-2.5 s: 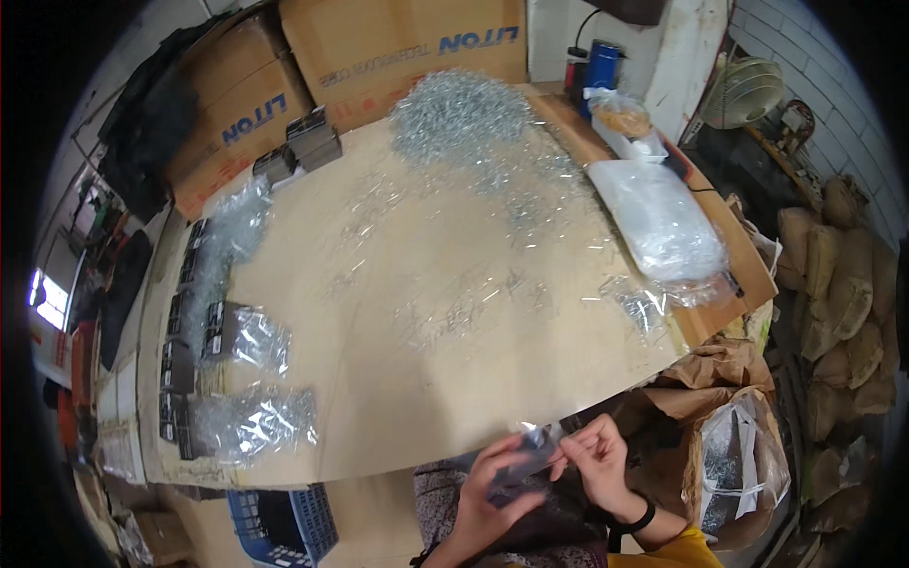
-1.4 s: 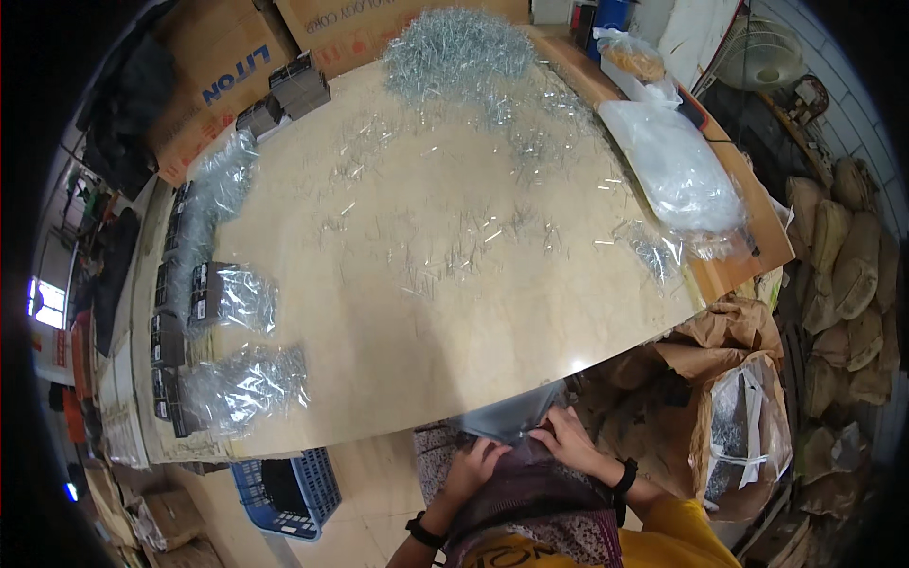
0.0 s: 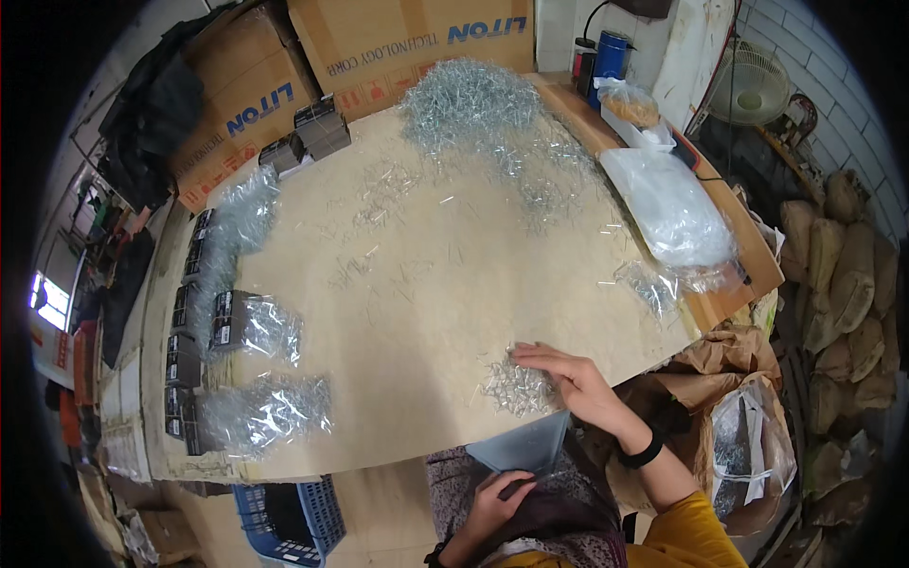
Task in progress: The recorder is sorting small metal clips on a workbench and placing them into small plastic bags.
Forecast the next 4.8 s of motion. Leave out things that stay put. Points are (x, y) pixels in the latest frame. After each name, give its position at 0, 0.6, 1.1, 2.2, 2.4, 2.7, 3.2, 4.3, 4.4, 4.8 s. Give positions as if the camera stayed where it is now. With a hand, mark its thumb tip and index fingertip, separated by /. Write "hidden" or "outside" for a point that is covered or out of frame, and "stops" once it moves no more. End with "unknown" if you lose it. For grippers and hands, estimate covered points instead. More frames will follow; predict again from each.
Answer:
small clear plastic bag: (537, 480) (543, 480) (548, 479) (550, 478) (535, 472) (538, 474) (545, 482) (521, 482) (508, 465) (486, 416)
bunch of small metal clips: (517, 386) (516, 442) (546, 468) (550, 474) (540, 467) (541, 468) hidden (522, 484) (506, 465) (485, 414)
left hand: (532, 486)/(528, 478) (533, 493)/(529, 486) (532, 494)/(531, 487) (532, 489)/(533, 485) (528, 483)/(527, 477) (533, 483)/(531, 477) (532, 487)/(530, 480) (529, 501)/(521, 456) (516, 479)/(514, 441) (497, 416)/(490, 384)
right hand: (555, 383)/(518, 362) (514, 467)/(498, 446) (563, 452)/(556, 443) (572, 435)/(569, 426) (492, 355)/(476, 323) (457, 282)/(452, 253) (568, 470)/(533, 450) (555, 480)/(534, 478) (548, 469)/(526, 466) (505, 418)/(494, 390)

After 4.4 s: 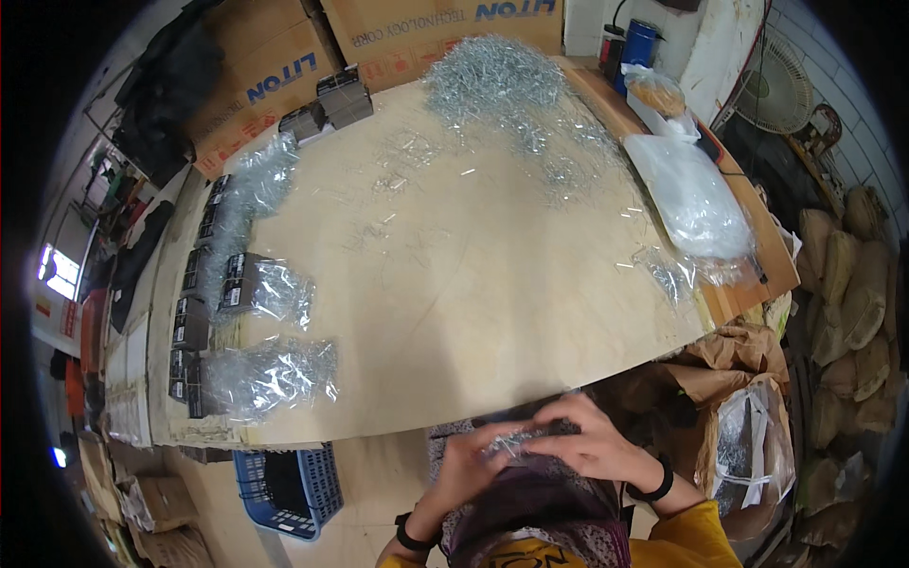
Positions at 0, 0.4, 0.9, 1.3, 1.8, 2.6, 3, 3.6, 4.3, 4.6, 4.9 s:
small clear plastic bag: (511, 443) (495, 389) (519, 361) (493, 375) (488, 378) (496, 367) (509, 392) (293, 297) (284, 293) stops
bunch of small metal clips: (508, 444) (492, 390) (517, 363) (491, 375) (488, 378) (502, 388) (509, 392) (296, 299) (287, 296) stops
left hand: (518, 459)/(518, 421) (503, 394)/(498, 361) (480, 383)/(443, 325) (499, 382)/(495, 351) (507, 387)/(507, 359) (500, 386)/(485, 341) (502, 385)/(494, 356) (296, 305)/(280, 309) (370, 353)/(351, 322) (457, 399)/(443, 375) (442, 372)/(428, 358)
right hand: (551, 451)/(530, 447) (511, 396)/(502, 366) (531, 346)/(538, 343) (526, 369)/(525, 356) (505, 372)/(500, 356) (505, 366)/(501, 357) (509, 380)/(498, 369) (589, 352)/(582, 334) (719, 247)/(723, 230) (719, 243)/(722, 236) (729, 246)/(731, 238)

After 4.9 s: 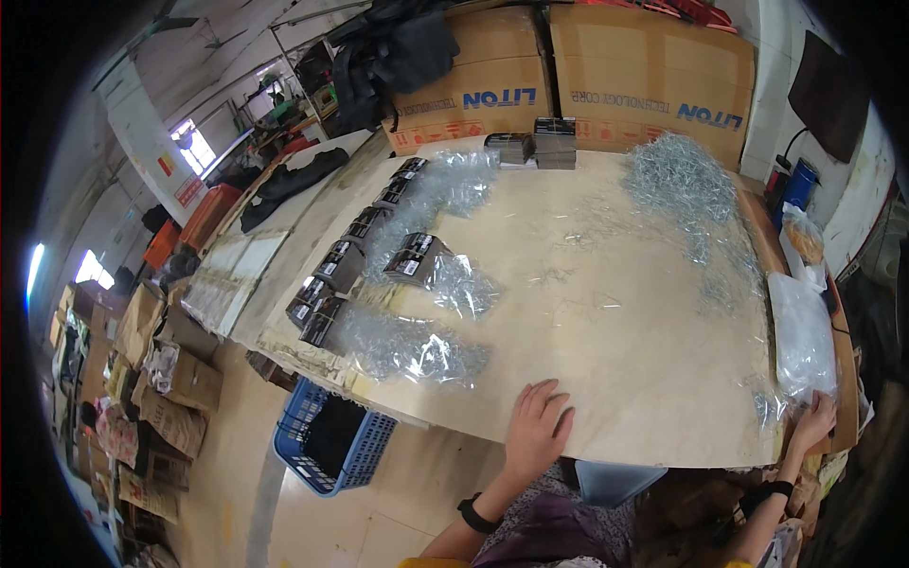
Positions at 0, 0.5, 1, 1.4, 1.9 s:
small clear plastic bag: hidden hidden (619, 484) (611, 504) (581, 539)
left hand: (570, 411)/(566, 395) (566, 413)/(565, 399) (595, 462)/(600, 426) (600, 505)/(598, 501) (569, 537)/(557, 534)
right hand: (818, 398)/(823, 391) (822, 409)/(826, 394) (659, 474)/(651, 473) (617, 506)/(619, 503) (597, 539)/(598, 538)

